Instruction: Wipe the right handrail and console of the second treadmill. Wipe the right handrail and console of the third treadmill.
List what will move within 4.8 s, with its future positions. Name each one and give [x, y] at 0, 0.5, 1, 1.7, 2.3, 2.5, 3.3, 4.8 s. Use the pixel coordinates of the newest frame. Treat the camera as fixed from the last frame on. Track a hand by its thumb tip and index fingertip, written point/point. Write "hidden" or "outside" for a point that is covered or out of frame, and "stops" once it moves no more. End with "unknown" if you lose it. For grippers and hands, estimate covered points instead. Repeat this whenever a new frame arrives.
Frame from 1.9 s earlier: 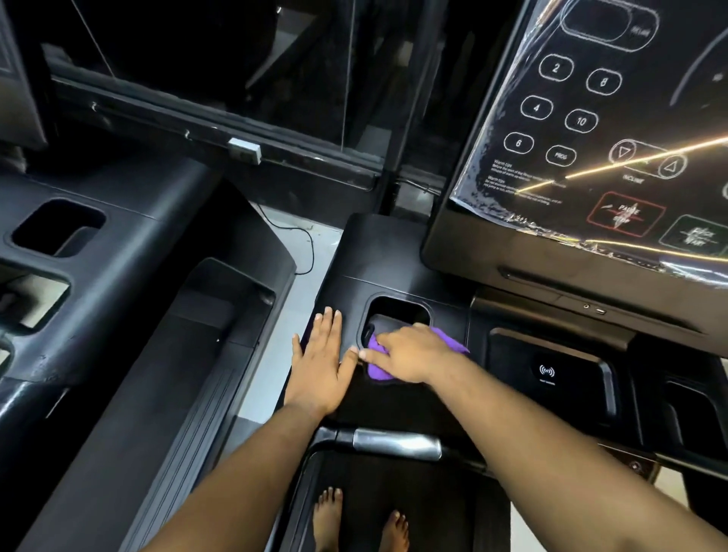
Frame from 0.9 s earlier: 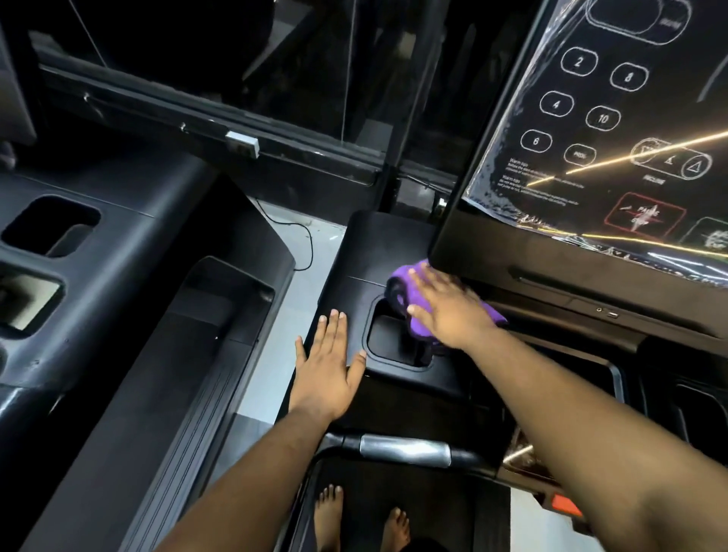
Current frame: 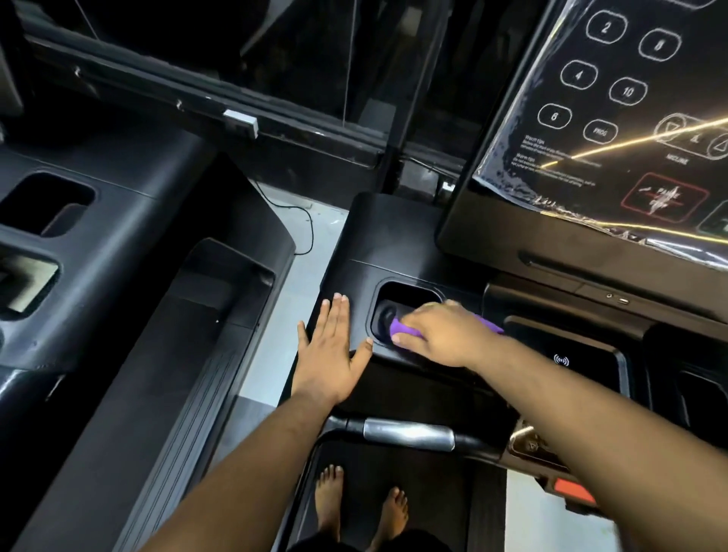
purple microfiber cloth: [423, 328] [448, 336] [418, 363] outside hidden hidden hidden hidden
left hand: [365, 337]/[341, 295] [366, 337]/[342, 296] [391, 375]/[371, 341] outside unknown
right hand: [397, 334]/[413, 339] [420, 352]/[429, 307] [400, 376]/[395, 344] outside unknown

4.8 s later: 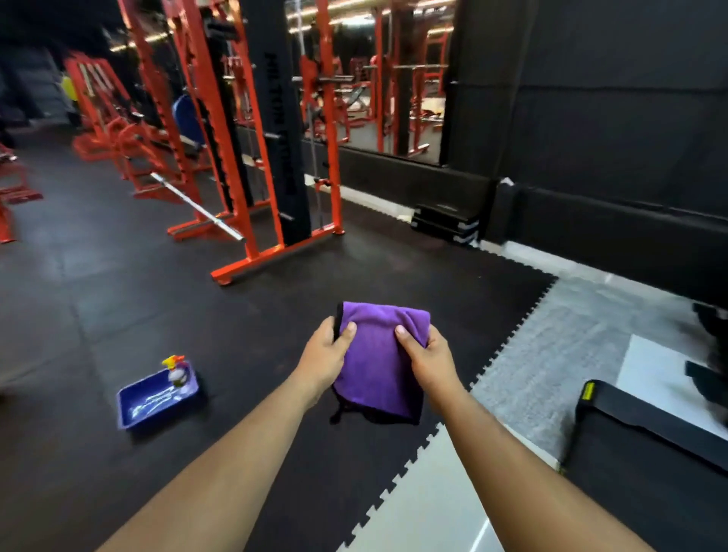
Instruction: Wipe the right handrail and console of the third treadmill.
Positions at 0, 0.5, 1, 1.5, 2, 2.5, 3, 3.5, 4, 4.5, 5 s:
purple microfiber cloth: [381, 360] [451, 288] [678, 337] outside hidden hidden hidden hidden hidden hidden hidden
left hand: [354, 321]/[356, 320] [436, 261]/[438, 264] [670, 301]/[674, 303] outside unknown
right hand: [398, 328]/[399, 322] [470, 273]/[473, 270] [724, 335]/outside outside unknown

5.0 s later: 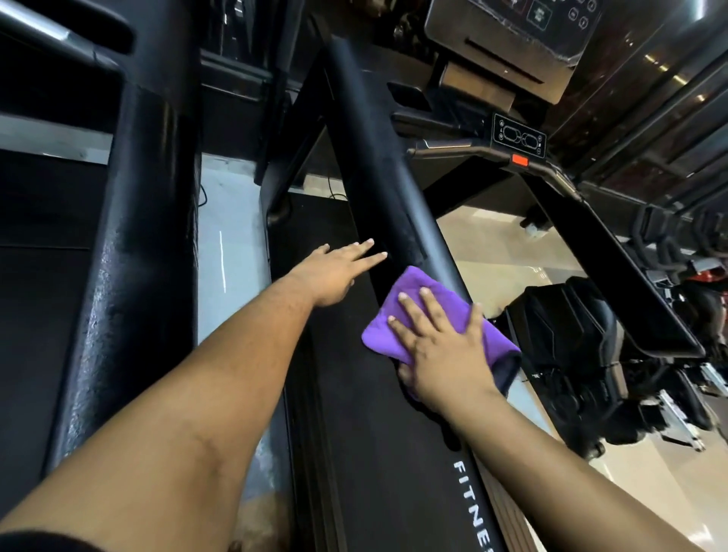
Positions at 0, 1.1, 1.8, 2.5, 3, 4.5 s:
purple microfiber cloth: [438, 326] [415, 259] [441, 318] [458, 331] [443, 287] [385, 161]
left hand: [344, 276]/[382, 249] [344, 244]/[366, 211] [378, 238]/[376, 209] [379, 240]/[377, 210] [368, 228]/[374, 205] [334, 141]/[354, 116]
right hand: [402, 359]/[395, 310] [376, 281]/[370, 246] [406, 348]/[411, 296] [420, 332]/[435, 285] [407, 298]/[415, 251] [359, 167]/[355, 136]

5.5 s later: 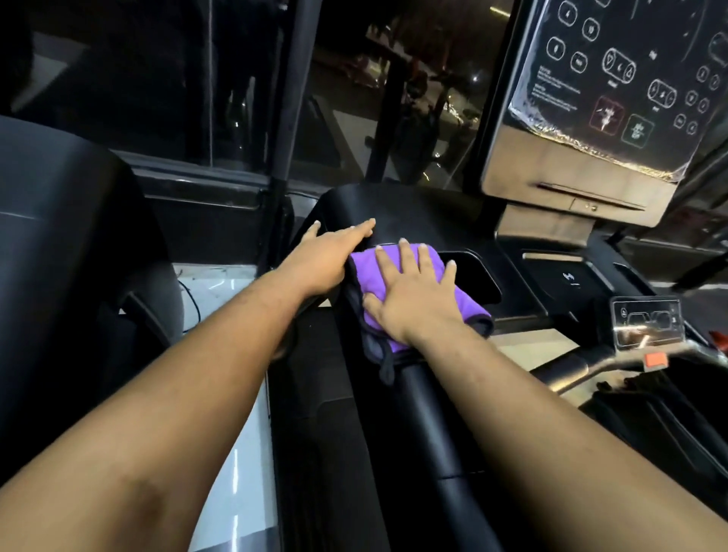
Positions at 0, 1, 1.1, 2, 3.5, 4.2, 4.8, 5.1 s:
purple microfiber cloth: [414, 296] [442, 455] [463, 514] [466, 533] outside hidden hidden hidden
left hand: [326, 262]/[367, 218] [338, 358]/[384, 310] [337, 368]/[387, 325] [344, 442]/[388, 381] outside unknown
right hand: [370, 294]/[382, 249] [396, 521]/[374, 434] outside/[388, 492] outside/[394, 501] outside unknown

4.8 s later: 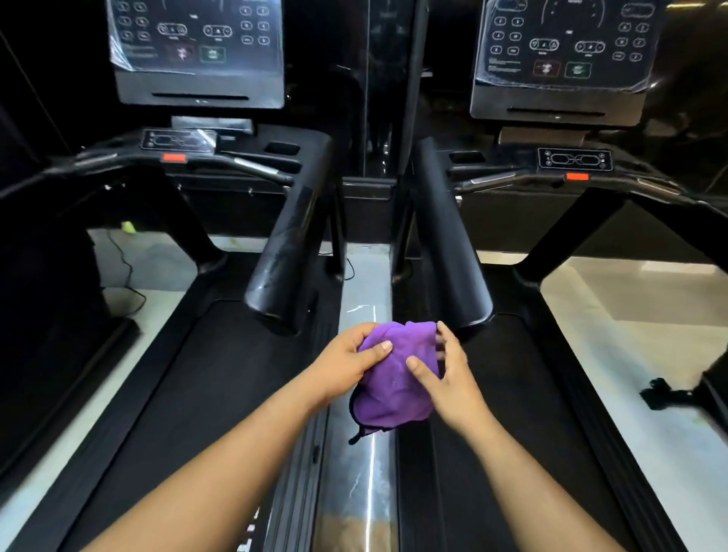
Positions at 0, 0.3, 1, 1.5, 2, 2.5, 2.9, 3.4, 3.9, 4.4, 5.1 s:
purple microfiber cloth: [396, 373] [347, 358] [280, 279] [287, 268] [306, 272] [291, 237] [280, 250] [284, 237] [310, 243] [306, 237] [298, 207]
left hand: [388, 345]/[396, 336] [330, 340]/[321, 339] [242, 276]/[245, 288] [264, 255]/[243, 242] [288, 258]/[259, 242] [289, 258]/[251, 238] [284, 254]/[242, 237] [294, 258]/[255, 240] [304, 245]/[268, 225] [305, 246]/[269, 227] [309, 219]/[273, 206]
right hand: [404, 359]/[429, 326] [361, 339]/[366, 334] [249, 296]/[263, 267] [272, 277]/[277, 251] [309, 262]/[314, 262] [273, 239]/[278, 221] [265, 251]/[268, 232] [271, 236]/[276, 220] [310, 238]/[321, 235] [299, 237]/[314, 227] [282, 202]/[287, 191]

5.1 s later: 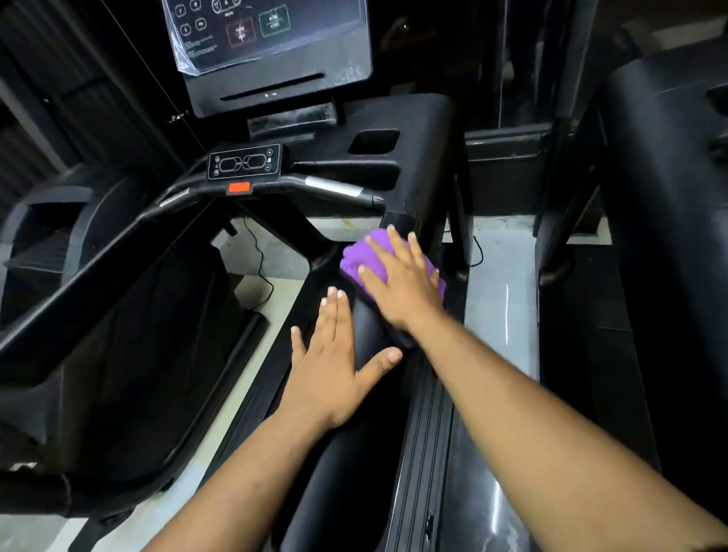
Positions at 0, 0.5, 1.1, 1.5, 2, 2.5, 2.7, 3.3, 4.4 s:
purple microfiber cloth: [387, 266] [393, 235] [386, 264] [399, 228] [418, 228] [413, 247] [408, 214] [403, 199] [412, 165]
left hand: [394, 349]/[340, 288] [407, 334]/[353, 279] [405, 331]/[353, 275] [419, 282]/[369, 239] [421, 288]/[374, 240] [421, 285]/[370, 239] [418, 283]/[369, 238] [417, 248]/[369, 217] [429, 208]/[383, 185]
right hand: [360, 267]/[370, 237] [371, 238]/[379, 213] [371, 274]/[376, 240] [376, 239]/[384, 210] [413, 235]/[427, 209] [400, 255]/[416, 221] [391, 218]/[404, 191] [382, 208]/[386, 182] [406, 168]/[409, 146]

